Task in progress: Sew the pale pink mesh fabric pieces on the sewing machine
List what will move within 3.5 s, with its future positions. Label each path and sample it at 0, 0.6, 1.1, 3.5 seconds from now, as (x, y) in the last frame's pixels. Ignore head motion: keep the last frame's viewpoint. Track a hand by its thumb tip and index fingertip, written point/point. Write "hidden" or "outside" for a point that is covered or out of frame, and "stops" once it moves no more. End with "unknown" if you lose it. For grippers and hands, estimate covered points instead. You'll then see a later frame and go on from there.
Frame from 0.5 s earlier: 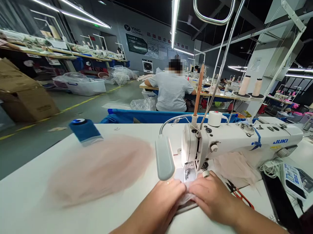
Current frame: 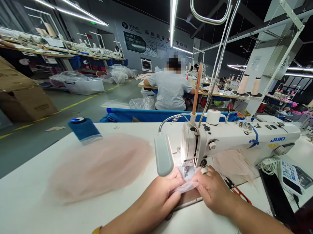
pale pink mesh fabric piece: (186, 186) (185, 184) (185, 184) (186, 179)
left hand: (181, 186)/(180, 199) (189, 179)/(177, 195) (190, 181)/(170, 200) (177, 181)/(182, 184)
right hand: (194, 182)/(191, 188) (198, 177)/(191, 184) (197, 180)/(194, 188) (195, 182)/(191, 176)

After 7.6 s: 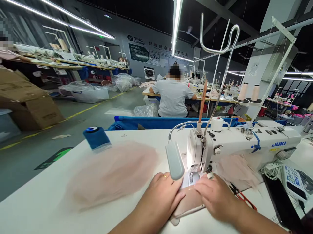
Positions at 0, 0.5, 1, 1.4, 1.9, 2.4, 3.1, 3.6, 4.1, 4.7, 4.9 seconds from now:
pale pink mesh fabric piece: (190, 189) (155, 212) outside (186, 230) (188, 208) (189, 209) (188, 212) (191, 211) (190, 205) (193, 199) (193, 197)
right hand: (203, 193)/(192, 194) outside outside (202, 226)/outside (190, 201)/(193, 201) (190, 202)/(191, 198) (192, 200)/(192, 203) (192, 199)/(193, 203) (196, 195)/(195, 196) (200, 193)/(197, 197) (201, 191)/(197, 194)

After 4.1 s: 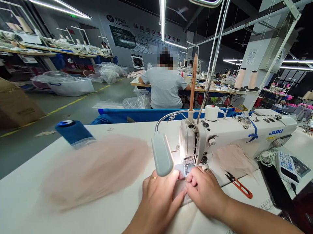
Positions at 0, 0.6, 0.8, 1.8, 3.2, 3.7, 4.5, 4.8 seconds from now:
pale pink mesh fabric piece: (185, 196) (188, 190) (188, 188) (185, 180) (187, 187) (187, 187) (185, 180) (178, 190)
left hand: (179, 185)/(178, 189) (180, 185)/(187, 188) (179, 184)/(187, 186) (175, 184)/(183, 185) (179, 188)/(184, 196) (175, 189)/(185, 196) (181, 182)/(184, 174) (173, 174)/(179, 176)
right hand: (192, 185)/(190, 187) (196, 183)/(193, 187) (197, 182)/(193, 185) (194, 177)/(191, 183) (199, 189)/(197, 196) (199, 187)/(197, 194) (199, 179)/(190, 179) (195, 193)/(186, 197)

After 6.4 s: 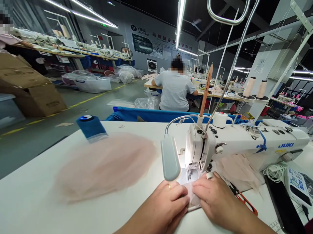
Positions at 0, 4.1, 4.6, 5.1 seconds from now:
pale pink mesh fabric piece: hidden (189, 217) (189, 206) (189, 196)
right hand: (203, 196)/(195, 201) (202, 231)/(201, 224) unknown

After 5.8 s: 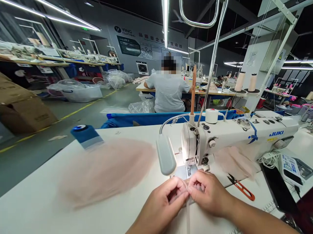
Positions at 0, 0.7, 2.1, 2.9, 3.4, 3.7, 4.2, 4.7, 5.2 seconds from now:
left hand: (187, 190)/(180, 201) (186, 193)/(184, 199) (187, 189)/(186, 199) (186, 188)/(187, 197) (185, 189)/(190, 188) (185, 189)/(191, 191) (186, 189)/(185, 198) unknown
right hand: (190, 192)/(191, 193) (191, 192)/(192, 193) (192, 191)/(192, 192) (190, 190)/(192, 190) (191, 190)/(190, 190) (192, 189)/(191, 186) (193, 187)/(192, 191) (192, 187)/(192, 193) (194, 189)/(194, 193)

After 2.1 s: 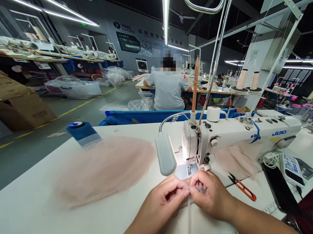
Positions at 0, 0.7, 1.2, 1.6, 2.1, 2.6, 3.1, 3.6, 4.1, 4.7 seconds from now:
pale pink mesh fabric piece: (189, 201) (188, 199) (188, 199) (188, 198) (188, 198) (188, 200) (190, 203) (192, 197) (192, 192) (193, 188)
left hand: (187, 189)/(186, 199) (186, 187)/(187, 196) (185, 189)/(190, 187) (185, 189)/(191, 191) (186, 189)/(185, 198) unknown
right hand: (192, 190)/(193, 191) (190, 189)/(192, 190) (191, 190)/(191, 190) (192, 189)/(191, 186) (193, 187)/(192, 191) (193, 187)/(192, 193) (194, 189)/(194, 193) (196, 182)/(195, 185) (198, 184)/(193, 189) (200, 180)/(194, 182)

